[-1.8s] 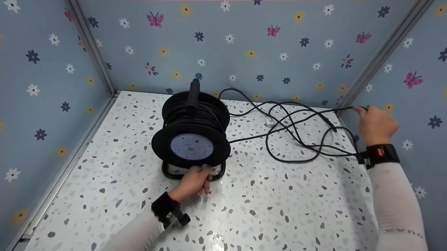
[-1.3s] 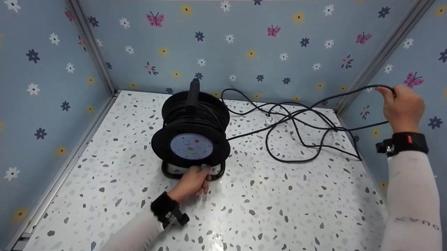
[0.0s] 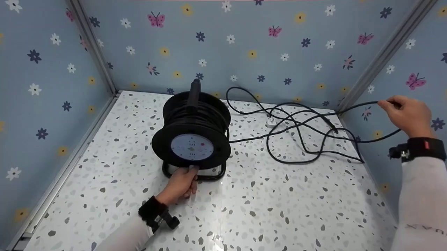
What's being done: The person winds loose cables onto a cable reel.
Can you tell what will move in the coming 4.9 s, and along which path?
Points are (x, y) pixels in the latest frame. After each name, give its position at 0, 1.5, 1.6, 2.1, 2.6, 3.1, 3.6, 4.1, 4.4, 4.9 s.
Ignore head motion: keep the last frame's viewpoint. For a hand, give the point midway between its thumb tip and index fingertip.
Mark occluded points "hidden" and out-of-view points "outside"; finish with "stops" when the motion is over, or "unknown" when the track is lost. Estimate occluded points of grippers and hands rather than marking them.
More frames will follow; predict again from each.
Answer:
left hand: (193, 170) (162, 156) (161, 155) (158, 149) (158, 143) (164, 138) (173, 136) (183, 135) (188, 134) (187, 134)
right hand: (379, 101) (338, 130) (336, 131) (323, 135) (316, 145) (305, 146) (294, 148) (285, 150) (281, 149) (280, 149)

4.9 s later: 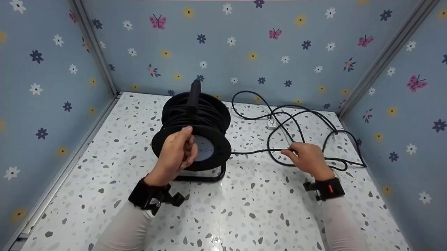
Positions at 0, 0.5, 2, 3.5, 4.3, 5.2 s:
black power cable with white plug: (297, 134) (297, 134) (298, 133) (299, 134) (299, 131) (290, 128)
left hand: (187, 133) (185, 132) (202, 135) (218, 170) (207, 175) (207, 175)
right hand: (281, 151) (282, 150) (274, 152) (251, 167) (281, 145) (297, 122)

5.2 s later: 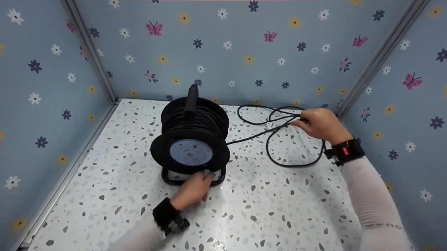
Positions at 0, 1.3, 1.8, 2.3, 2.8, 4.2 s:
black power cable with white plug: (288, 130) (300, 132) (300, 130) (302, 128) (304, 127) (315, 130)
left hand: (206, 179) (204, 179) (204, 179) (204, 180) (203, 178) (196, 179)
right hand: (295, 124) (332, 125) (332, 119) (339, 113) (349, 107) (367, 101)

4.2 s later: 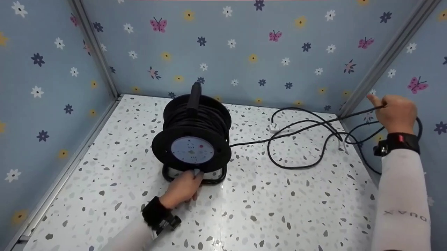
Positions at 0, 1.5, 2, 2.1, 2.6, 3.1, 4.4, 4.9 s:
black power cable with white plug: (318, 131) (311, 143) (311, 144) (311, 144) (314, 145) (315, 146) (319, 148) (319, 149)
left hand: (196, 178) (171, 168) (164, 163) (162, 162) (159, 156) (159, 150) (193, 137) (208, 142)
right hand: (372, 104) (336, 148) (325, 151) (322, 152) (318, 155) (309, 154) (271, 161) (259, 162)

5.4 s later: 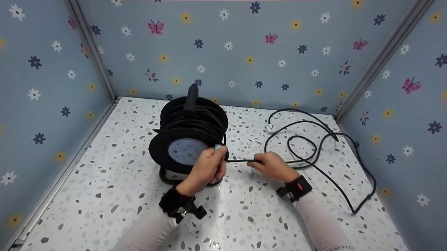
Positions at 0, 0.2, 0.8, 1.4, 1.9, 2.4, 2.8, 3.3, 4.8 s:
black power cable with white plug: (314, 149) (314, 150) (314, 150) (315, 150) (315, 146) (307, 140) (305, 134) (314, 135) (317, 148)
left hand: (218, 153) (222, 159) (218, 172) (207, 173) (204, 177) (204, 178) (204, 177) (202, 176) (185, 180)
right hand: (248, 163) (243, 164) (242, 163) (251, 157) (281, 141) (299, 126) (321, 111) (348, 112) (318, 154)

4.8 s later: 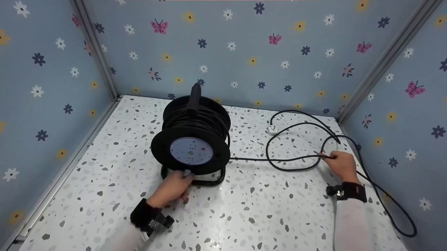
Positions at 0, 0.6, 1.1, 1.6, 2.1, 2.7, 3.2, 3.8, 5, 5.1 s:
left hand: (186, 180) (175, 174) (165, 166) (156, 153) (165, 140) (185, 136) (186, 137) (192, 138) (225, 162) (225, 164)
right hand: (320, 156) (306, 158) (294, 158) (280, 158) (269, 160) (265, 162) (264, 163) (264, 163) (258, 163) (256, 163)

